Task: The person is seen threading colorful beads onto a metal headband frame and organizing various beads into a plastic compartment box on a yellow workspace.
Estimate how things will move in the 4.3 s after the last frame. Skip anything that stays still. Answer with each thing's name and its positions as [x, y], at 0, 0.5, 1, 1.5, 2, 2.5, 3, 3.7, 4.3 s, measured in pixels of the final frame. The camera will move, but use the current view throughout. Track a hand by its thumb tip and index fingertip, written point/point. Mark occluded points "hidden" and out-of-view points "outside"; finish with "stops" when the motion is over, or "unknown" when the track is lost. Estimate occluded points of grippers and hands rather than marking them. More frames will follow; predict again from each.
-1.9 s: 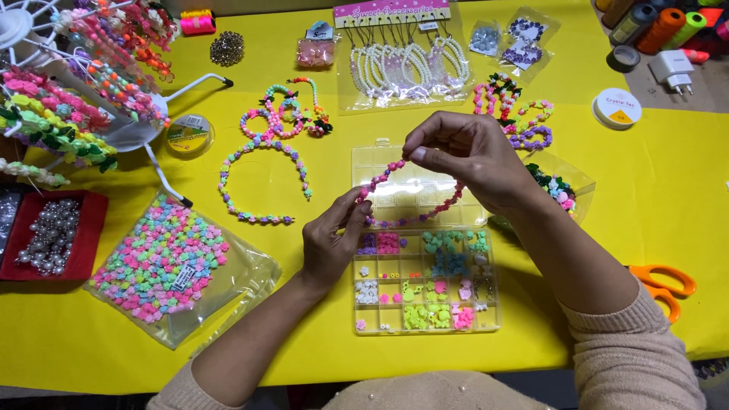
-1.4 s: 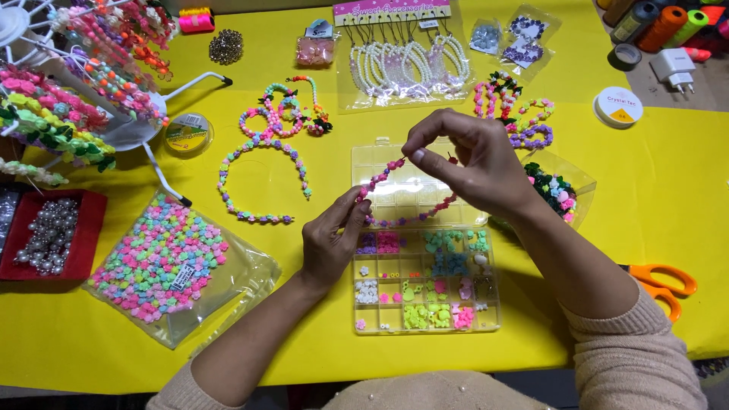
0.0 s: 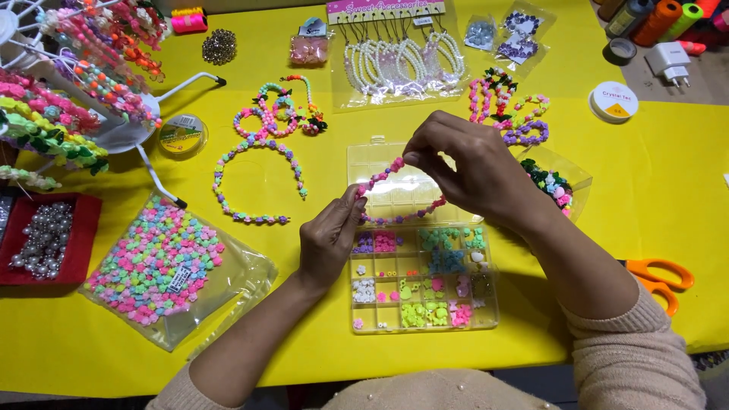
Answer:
right hand: [410, 154]/[410, 158] [408, 148]/[412, 166] [414, 160]/[410, 165] [418, 160]/[418, 167] [410, 165]/[426, 185] [489, 139]/[451, 103] [499, 298]/[497, 292] [484, 326]/[475, 320] [496, 326]/[470, 315]

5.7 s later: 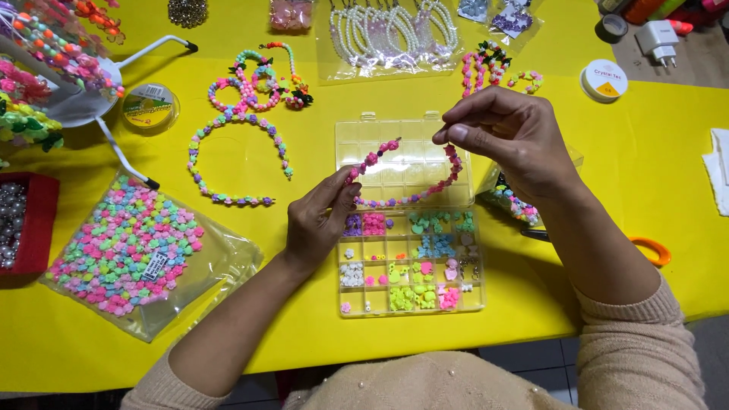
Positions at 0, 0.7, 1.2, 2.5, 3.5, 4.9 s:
pink and purple beaded headband: [407, 179] [408, 178] [425, 162] [427, 133] [421, 131] [424, 124]
left hand: [353, 191]/[350, 169] [357, 186]/[351, 158] [449, 207]/[431, 163] [423, 124]/[436, 108] [419, 128]/[435, 116] [405, 137]/[413, 148]
right hand: [451, 135]/[450, 120] [448, 136]/[437, 130] [468, 124]/[452, 118] [448, 110]/[445, 96] [442, 115]/[438, 107] [441, 113]/[437, 114]

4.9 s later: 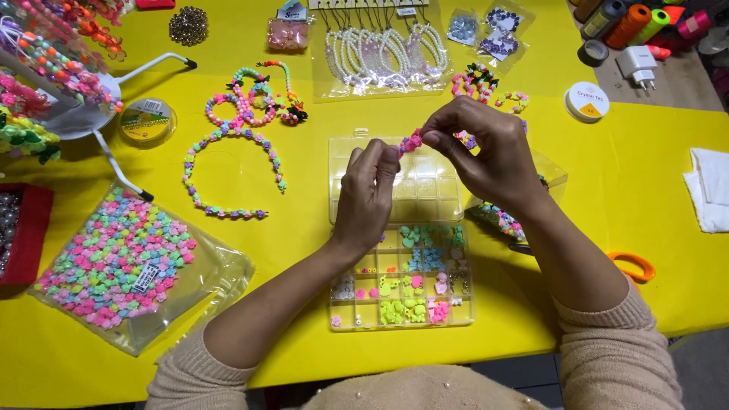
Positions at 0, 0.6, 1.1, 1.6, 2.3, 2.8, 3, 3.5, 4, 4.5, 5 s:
pink and purple beaded headband: [412, 141] [416, 130] [416, 135] [420, 131] [436, 134] [389, 119] [398, 109] [358, 121] [259, 183] [277, 201] [277, 201]
left hand: [395, 153]/[403, 164] [400, 157]/[408, 173] [400, 161]/[415, 161] [404, 159]/[415, 171] [386, 149]/[389, 172] [355, 128]/[358, 133] [348, 114]/[339, 78] [317, 128]/[318, 114] [228, 197]/[225, 183] [299, 185]/[307, 158] [494, 140]/[489, 138]
right hand: [428, 132]/[425, 132] [435, 126]/[426, 132] [429, 141]/[428, 141] [432, 133]/[426, 143] [465, 94]/[453, 101] [437, 131]/[432, 91] [437, 119]/[438, 75] [439, 126]/[437, 77] [479, 102]/[472, 63] [331, 329]/[312, 305] outside

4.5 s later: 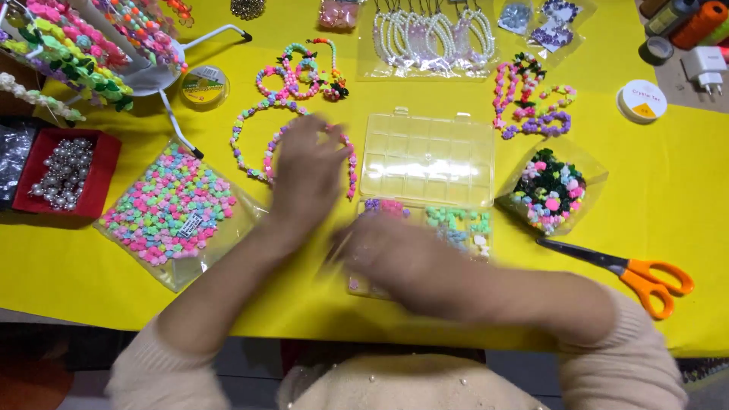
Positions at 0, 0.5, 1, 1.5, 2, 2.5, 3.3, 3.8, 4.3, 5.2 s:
orange and yellow beaded charm with dark leaves: [334, 76] [334, 76] [334, 76] [327, 57] [309, 44] [337, 64] stops
pink and mint beaded bracelet with dark leaves: [300, 72] [300, 72] [300, 72] [300, 72] [300, 72] [298, 71] [297, 50] [311, 64] stops
left hand: [333, 154]/[344, 129] [530, 125]/[526, 123] [367, 75]/[393, 64] [313, 67]/[324, 53] [305, 19]/[308, 4] [294, 74]/[287, 70] [276, 31]/[277, 27] [290, 43]/[288, 43] [267, 41]/[270, 35] [287, 107]/[300, 99]
right hand: [349, 280]/[334, 258] outside [357, 318]/[356, 310] [554, 178]/[548, 171] [580, 168]/[570, 162] [579, 167]/[569, 162] [572, 176]/[562, 170] [554, 174]/[547, 176] [570, 162]/[564, 154] [654, 158]/[615, 151]

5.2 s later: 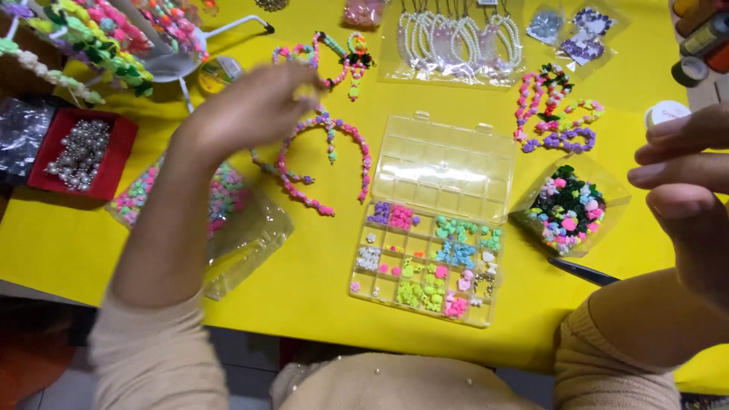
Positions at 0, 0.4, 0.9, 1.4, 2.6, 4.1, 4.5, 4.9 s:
clear plastic compartment bead box: [436, 215] [436, 215] [436, 215] [451, 177] [442, 172] stops
clear bag of dark green and pastel beads: [567, 206] [567, 206] [567, 206] [567, 206] [585, 199] [562, 204] [581, 210] [581, 213]
left hand: [305, 102]/[319, 95] [235, 239]/[226, 181] [339, 291]/[354, 260] [370, 258]/[374, 244] [580, 179]/[580, 176] [499, 170]/[503, 164] [563, 177]/[568, 184] [574, 181]/[576, 181]
right hand: [693, 188]/[648, 176] [594, 181]/[585, 178] [495, 260]/[497, 243] [567, 199]/[571, 191] [572, 215]/[571, 217] [551, 184]/[551, 175] [607, 171]/[608, 172] [610, 173]/[608, 172]

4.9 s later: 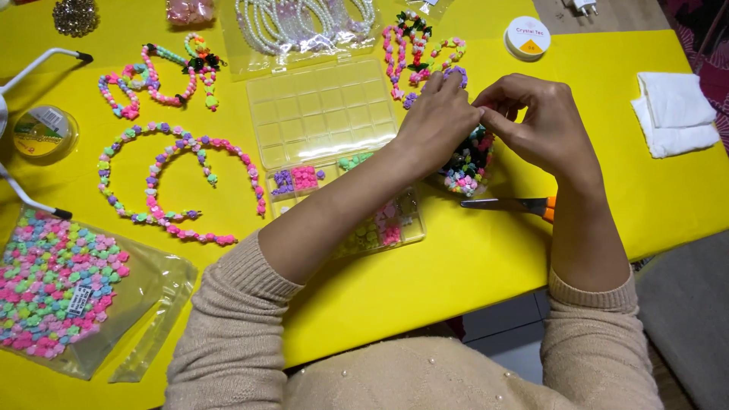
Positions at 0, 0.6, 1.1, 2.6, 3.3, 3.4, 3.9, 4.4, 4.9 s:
clear bag of dark green and pastel beads: [467, 158] [451, 148] [451, 148] [451, 148] [466, 160] [467, 163] [461, 161] [462, 163] [450, 153]
left hand: [461, 124]/[462, 124] [358, 194]/[360, 190] [335, 177]/[334, 168] [352, 162]/[351, 163] [440, 139]/[451, 147] [447, 132]/[457, 143] [448, 130]/[446, 139] [463, 128]/[460, 134] [321, 132]/[321, 128]
right hand: [480, 110]/[479, 110] [405, 197]/[400, 193] [375, 214]/[374, 211] [473, 138]/[467, 130] [491, 106]/[482, 102] [496, 103]/[488, 100] [477, 145]/[476, 146] [476, 144]/[473, 144] [457, 150]/[457, 144]

